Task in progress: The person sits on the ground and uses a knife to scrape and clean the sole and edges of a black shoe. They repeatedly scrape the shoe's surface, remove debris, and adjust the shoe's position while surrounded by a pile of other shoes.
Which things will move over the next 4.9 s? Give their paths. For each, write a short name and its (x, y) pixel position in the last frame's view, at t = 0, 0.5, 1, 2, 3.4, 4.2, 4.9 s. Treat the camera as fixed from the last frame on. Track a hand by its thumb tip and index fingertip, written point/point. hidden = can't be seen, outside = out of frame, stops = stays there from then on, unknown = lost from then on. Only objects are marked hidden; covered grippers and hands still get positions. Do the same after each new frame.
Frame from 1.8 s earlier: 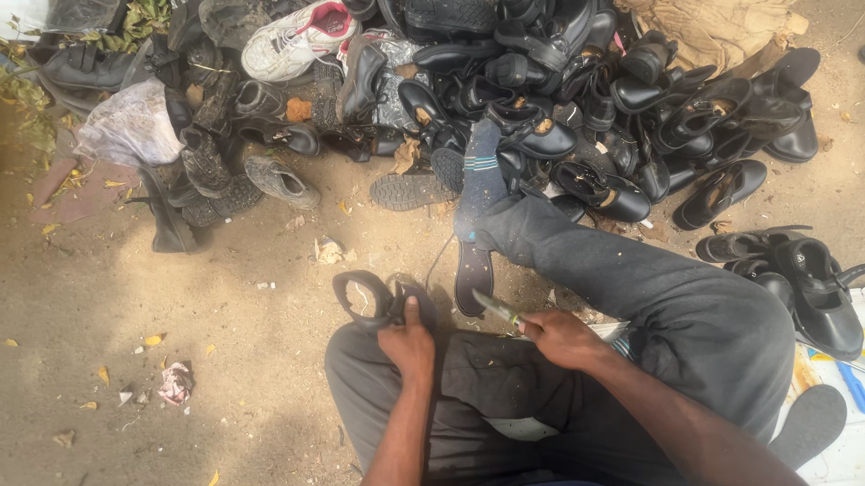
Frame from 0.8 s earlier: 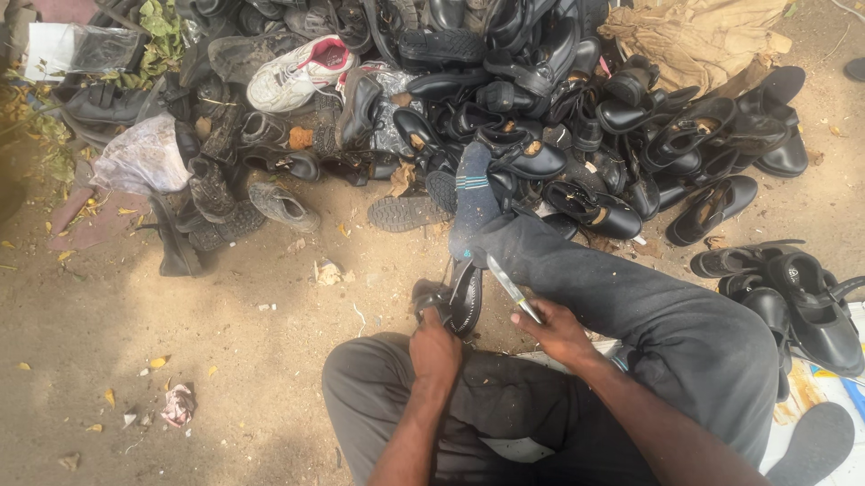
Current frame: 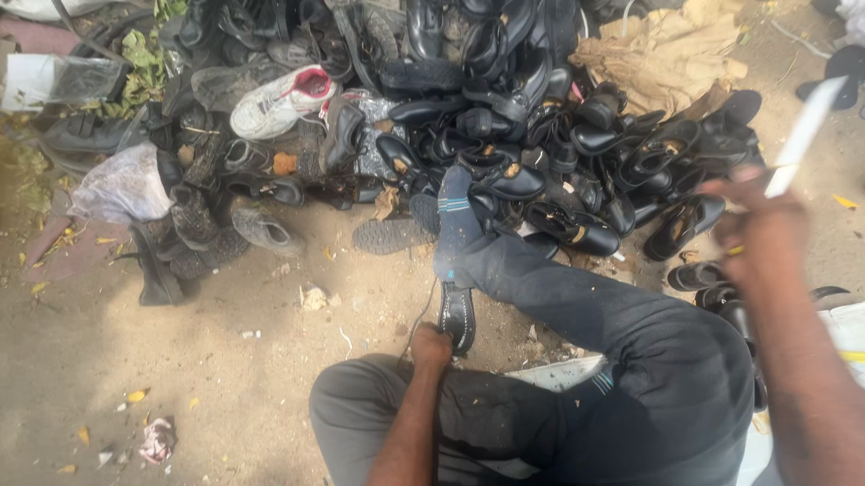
knife: (784, 175) (554, 262) (538, 259) (539, 275) (460, 328) (447, 326) (456, 341)
black shoe sole: (457, 317) (438, 370) hidden hidden hidden hidden hidden
dusty black lace-up shoe: (393, 235) (393, 235) (399, 221) (445, 311) (429, 300) stops
left hand: (450, 334)/(442, 333) (406, 367)/(416, 371) (376, 229)/(356, 201) (418, 303)/(423, 292) (422, 314)/(425, 312) (431, 323)/(428, 318) (432, 319)/(428, 313)
right hand: (688, 197)/(691, 195) (548, 285)/(548, 271) (530, 278)/(534, 266) (533, 294)/(532, 279) (467, 340)/(472, 334) (458, 339)/(459, 332) (456, 349)/(458, 351)

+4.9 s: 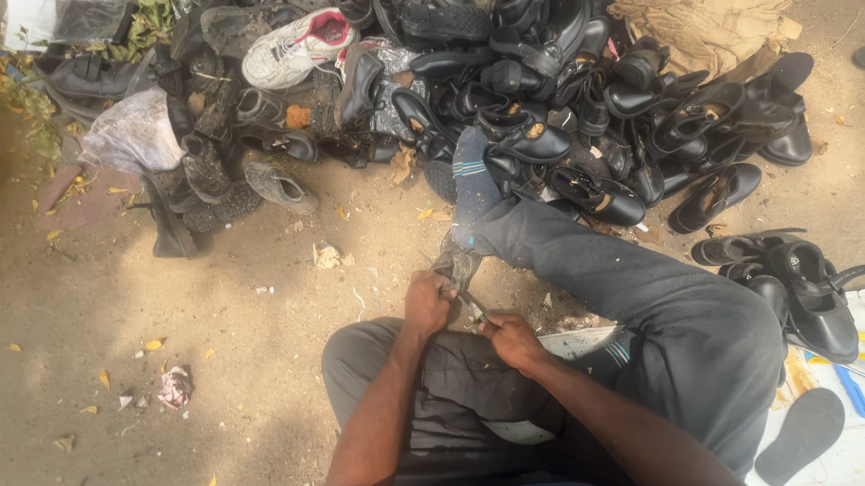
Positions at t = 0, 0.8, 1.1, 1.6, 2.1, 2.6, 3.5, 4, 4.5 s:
knife: (477, 313) (505, 329) (524, 330) (518, 308) (516, 342) (503, 326) (507, 284) (499, 302) (507, 322)
dusty black lace-up shoe: (457, 274) (483, 281) (499, 282) (502, 278) (506, 282) (507, 281) (490, 269) (480, 262) (474, 263)
left hand: (454, 290)/(450, 284) (499, 290)/(499, 289) (513, 285)/(514, 286) (510, 277)/(512, 277) (514, 274)/(514, 273) (513, 268)/(513, 272) (495, 272)/(492, 269) (483, 261)/(478, 261) (479, 260)/(482, 266)
right hand: (478, 322)/(478, 324) (504, 338)/(501, 340) (523, 349)/(530, 335) (511, 313)/(516, 320) (512, 357)/(522, 339) (495, 333)/(493, 333) (507, 290)/(504, 280) (499, 312)/(507, 305) (507, 332)/(513, 313)

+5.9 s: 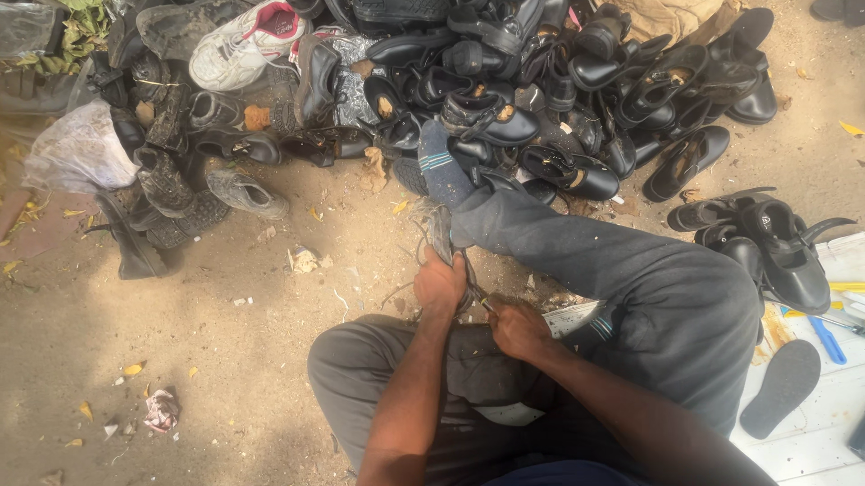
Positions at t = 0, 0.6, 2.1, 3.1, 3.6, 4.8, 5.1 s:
knife: (487, 305) (493, 324) (485, 326) (452, 256) (469, 277) (459, 294) (529, 298)
dusty black lace-up shoe: (449, 257) (451, 256) (462, 270) (448, 271) (452, 275) (449, 281) (462, 277)
dusty dark shoe upper: hidden hidden (432, 263) (425, 270) (433, 275) (422, 306) (421, 316)
left hand: (459, 255)/(434, 257) (451, 251)/(437, 257) (431, 261)/(443, 265) (434, 255)/(427, 258) (432, 256)/(425, 260) (439, 307)/(430, 297) (393, 290)/(385, 291)
right hand: (490, 319)/(492, 305) (493, 333)/(497, 324) (481, 337)/(487, 319) (455, 262)/(461, 258) (472, 282)/(475, 278) (476, 304)/(474, 301) (539, 304)/(535, 298)

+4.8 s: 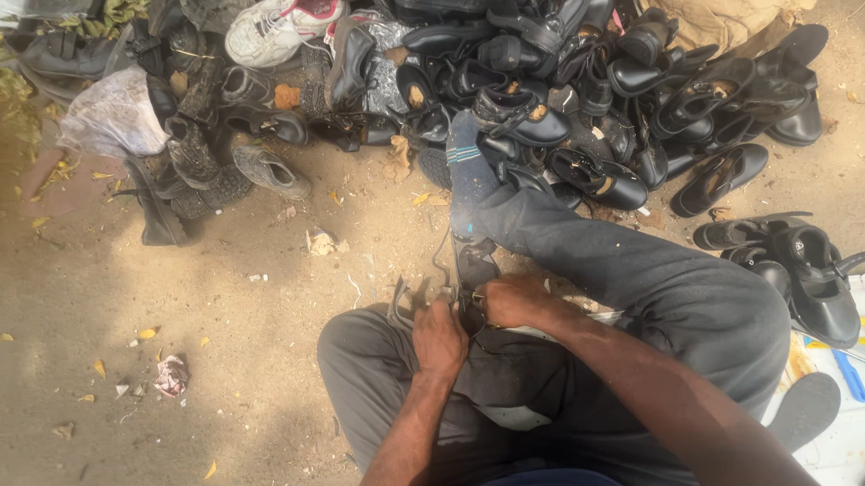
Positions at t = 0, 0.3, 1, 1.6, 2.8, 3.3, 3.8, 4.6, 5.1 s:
knife: (477, 297) (548, 309) (521, 291) hidden (558, 248) (549, 243) (543, 261) (460, 268) (467, 273)
dusty dark shoe upper: (439, 305) (439, 315) (403, 274) (829, 76) hidden hidden hidden hidden hidden
small grey-beige sneaker: hidden hidden hidden hidden (257, 162) (428, 257) (458, 250) (445, 247) (448, 252)
left hand: (456, 307)/(449, 297) (413, 287)/(405, 287) (422, 265)/(416, 257) (442, 275)/(439, 272) (299, 171)/(275, 171) (413, 286)/(399, 276) (441, 252)/(432, 250) (445, 270)/(443, 271) (444, 271)/(441, 267)
right hand: (494, 309)/(491, 305) (558, 315)/(554, 309) (524, 312)/(525, 286) (679, 194)/(710, 162) (559, 274)/(563, 250) (549, 267)/(552, 247) (543, 284)/(546, 265) (476, 278)/(476, 273) (482, 286)/(484, 283)

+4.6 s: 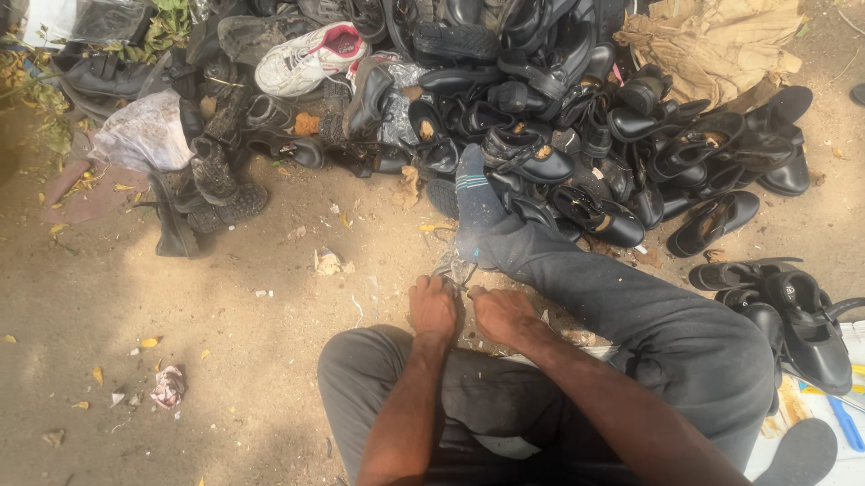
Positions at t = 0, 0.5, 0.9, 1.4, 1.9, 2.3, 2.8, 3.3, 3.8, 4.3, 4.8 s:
knife: (468, 290) (475, 297) (477, 301) (487, 325) (504, 338) (506, 340) (505, 335) (509, 341) (516, 344) (518, 313) (501, 323)
small grey-beige sneaker: (454, 270) (456, 275) (455, 280) (466, 286) (479, 287) (485, 292) (493, 290) (498, 295) (502, 288) (458, 280) (455, 287)
left hand: (453, 292)/(451, 293) (452, 294)/(448, 289) (447, 288)/(447, 284) (467, 290)/(466, 288) (492, 299)/(491, 298) (494, 296)/(497, 294) (493, 287)/(498, 287) (490, 308)/(488, 303) (516, 300)/(512, 295) (496, 269)/(493, 270) (478, 264)/(481, 280)
right hand: (483, 301)/(483, 296) (488, 310)/(491, 307) (477, 310)/(476, 320) (487, 333)/(481, 330) (506, 352)/(500, 345) (505, 348)/(497, 349) (499, 345)/(498, 345) (512, 347)/(507, 344) (515, 356)/(508, 361) (514, 319)/(515, 324) (500, 329)/(501, 330)

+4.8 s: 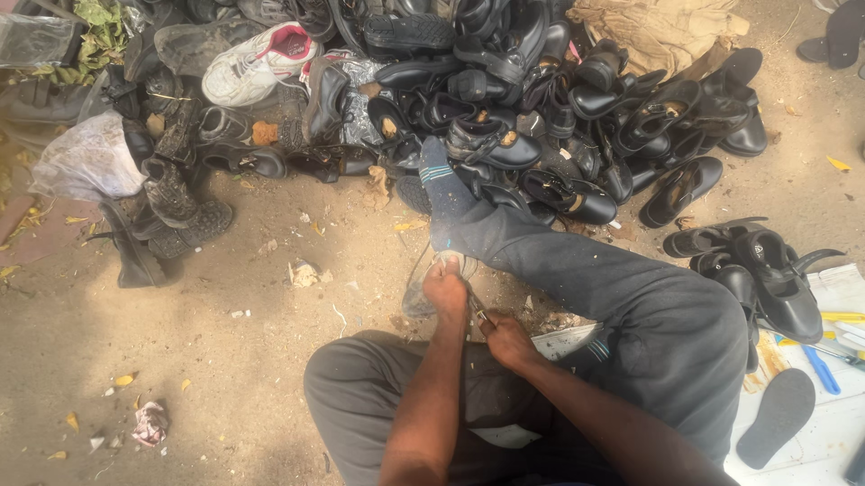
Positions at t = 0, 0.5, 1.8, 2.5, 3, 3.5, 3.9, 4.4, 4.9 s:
knife: (482, 315) (480, 308) (480, 348) (480, 340) (475, 361) (471, 283) (474, 295) (467, 311) (465, 323)
small grey-beige sneaker: (432, 285) (449, 277) (453, 285) (451, 281) (460, 290) (450, 294) (451, 299) (451, 301) (451, 316)
left hand: (454, 259)/(458, 275) (459, 270)/(451, 277) (433, 258)/(440, 254) (453, 267)/(436, 268) (433, 279)/(437, 278) (441, 279)/(431, 281) (439, 285)/(431, 289) (436, 292)/(431, 296) (451, 326)/(446, 318)
right hand: (483, 321)/(484, 322) (477, 312)/(480, 310) (480, 358)/(479, 347) (474, 345)/(478, 351) (469, 373)/(469, 379) (468, 295)/(472, 281) (472, 302)/(478, 303) (471, 317)/(472, 317) (484, 333)/(486, 335)

